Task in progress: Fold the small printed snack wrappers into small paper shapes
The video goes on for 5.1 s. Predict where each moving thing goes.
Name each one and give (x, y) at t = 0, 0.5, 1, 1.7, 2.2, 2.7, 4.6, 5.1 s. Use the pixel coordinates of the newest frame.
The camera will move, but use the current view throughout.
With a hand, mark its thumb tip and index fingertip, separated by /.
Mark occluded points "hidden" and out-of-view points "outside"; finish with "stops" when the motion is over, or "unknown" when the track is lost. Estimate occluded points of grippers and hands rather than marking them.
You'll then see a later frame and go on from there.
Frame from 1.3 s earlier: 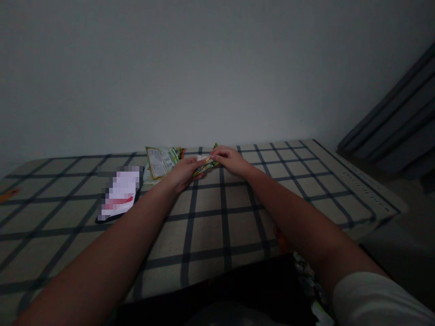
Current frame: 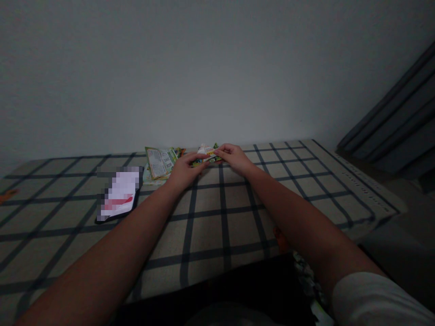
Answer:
green and white printed snack wrapper: (207, 156) (210, 157) (210, 164) (208, 164) (212, 167) (211, 167) (199, 157) (200, 157)
left hand: (209, 163)/(209, 157) (207, 159)/(209, 159) (211, 164)/(209, 160) (210, 162)/(207, 167) (212, 165)/(208, 171) (213, 166)/(209, 171) (204, 154)/(197, 164) (200, 151)/(189, 164)
right hand: (212, 152)/(215, 155) (212, 149)/(216, 152) (213, 154)/(215, 156) (211, 149)/(211, 151) (210, 152)/(214, 158) (208, 158)/(211, 159) (207, 160)/(212, 166) (207, 161)/(213, 166)

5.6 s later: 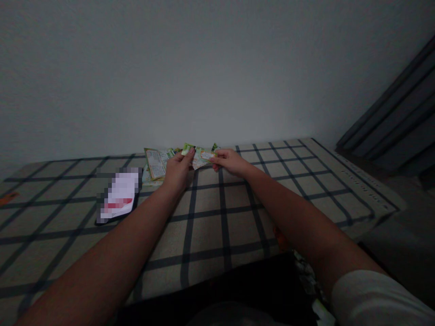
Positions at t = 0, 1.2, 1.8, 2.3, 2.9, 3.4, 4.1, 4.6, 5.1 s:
green and white printed snack wrapper: (200, 157) (205, 150) (207, 148) (208, 150) (210, 166) (206, 162) stops
left hand: (195, 148)/(194, 158) (200, 152)/(195, 156) (203, 155)/(199, 153) (200, 154)/(199, 158) (213, 164)/(213, 160) (212, 163)/(208, 166) (210, 161)/(207, 166) (210, 161)/(206, 166) (208, 159)/(206, 163)
right hand: (209, 160)/(214, 165) (214, 150)/(212, 151) (217, 148)/(219, 146) (215, 147)/(219, 150) (211, 156)/(214, 152) (207, 149)/(212, 156) (206, 155)/(211, 160) (207, 160)/(209, 161) (206, 162)/(210, 163)

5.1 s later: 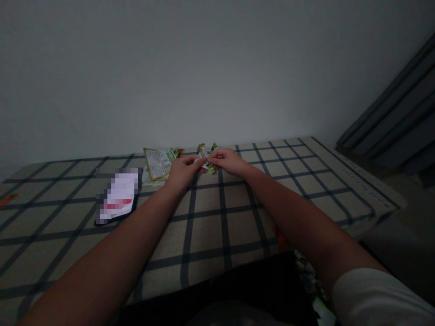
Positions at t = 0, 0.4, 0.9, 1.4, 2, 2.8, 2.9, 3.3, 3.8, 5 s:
left hand: (208, 159)/(206, 162) (207, 156)/(204, 160) (202, 154)/(200, 157) (209, 158)/(205, 161) (205, 155)/(203, 154) (204, 157)/(203, 152) (206, 158)/(205, 153) (212, 164)/(208, 153) (204, 161)/(204, 152) (206, 155)/(204, 153)
right hand: (206, 162)/(210, 163) (205, 163)/(208, 163) (205, 167)/(207, 164) (205, 157)/(207, 158) (205, 156)/(208, 158) (204, 160)/(206, 157) (205, 161)/(207, 157) (205, 161)/(207, 156) (210, 162)/(205, 153) (206, 158)/(207, 160)

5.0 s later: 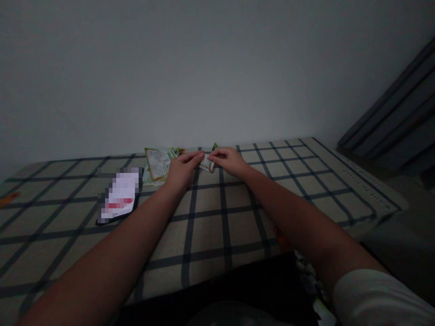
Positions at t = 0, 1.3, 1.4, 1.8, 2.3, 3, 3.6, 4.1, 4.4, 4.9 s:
green and white printed snack wrapper: (207, 162) (208, 153) (208, 153) (207, 155) (205, 157) (208, 152) (208, 152) (207, 153) (209, 156) (212, 160)
left hand: (206, 155)/(204, 154) (207, 155)/(206, 154) (208, 155)/(206, 159) (208, 156)/(205, 162) (207, 154)/(204, 157) (211, 160)/(209, 162) (210, 161)/(206, 167) (209, 160)/(205, 165) (211, 163)/(205, 167) (212, 166)/(207, 171)

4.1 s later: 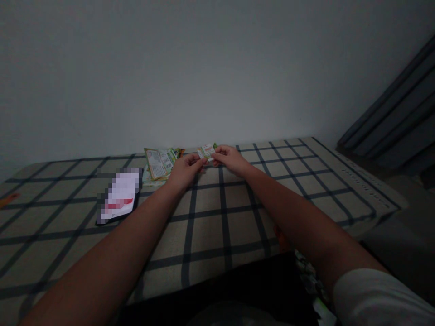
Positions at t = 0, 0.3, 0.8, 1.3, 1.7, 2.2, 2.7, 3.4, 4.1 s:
green and white printed snack wrapper: (207, 153) (209, 156) (212, 160) (208, 164) (207, 161) (208, 157) stops
left hand: (208, 160)/(205, 165) (211, 163)/(205, 167) (212, 166)/(207, 171) (204, 158)/(205, 160) (206, 155)/(205, 156) (206, 154)/(206, 154) (208, 157)/(206, 157) (209, 157)/(207, 164) (207, 156)/(205, 165)
right hand: (209, 156)/(212, 157) (207, 161)/(206, 160) (207, 158)/(207, 155) (207, 160)/(209, 157) (206, 158)/(209, 157) (209, 154)/(209, 153) (207, 158)/(212, 157) (208, 158)/(208, 154) (209, 157)/(203, 150)

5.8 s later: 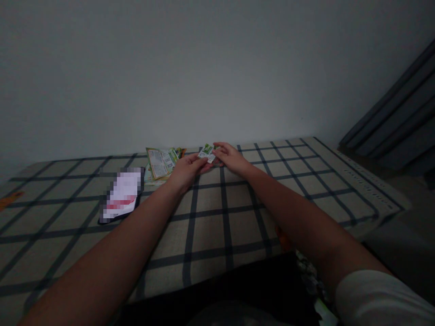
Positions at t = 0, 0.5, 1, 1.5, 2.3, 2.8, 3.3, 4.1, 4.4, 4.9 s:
right hand: (210, 152)/(210, 148) (208, 157)/(211, 161) (208, 158)/(211, 161) (209, 158)/(212, 161) (208, 154)/(212, 160) (209, 147)/(213, 160) (206, 156)/(214, 163) (211, 152)/(215, 160) (212, 155)/(210, 151) (213, 156)/(212, 150)

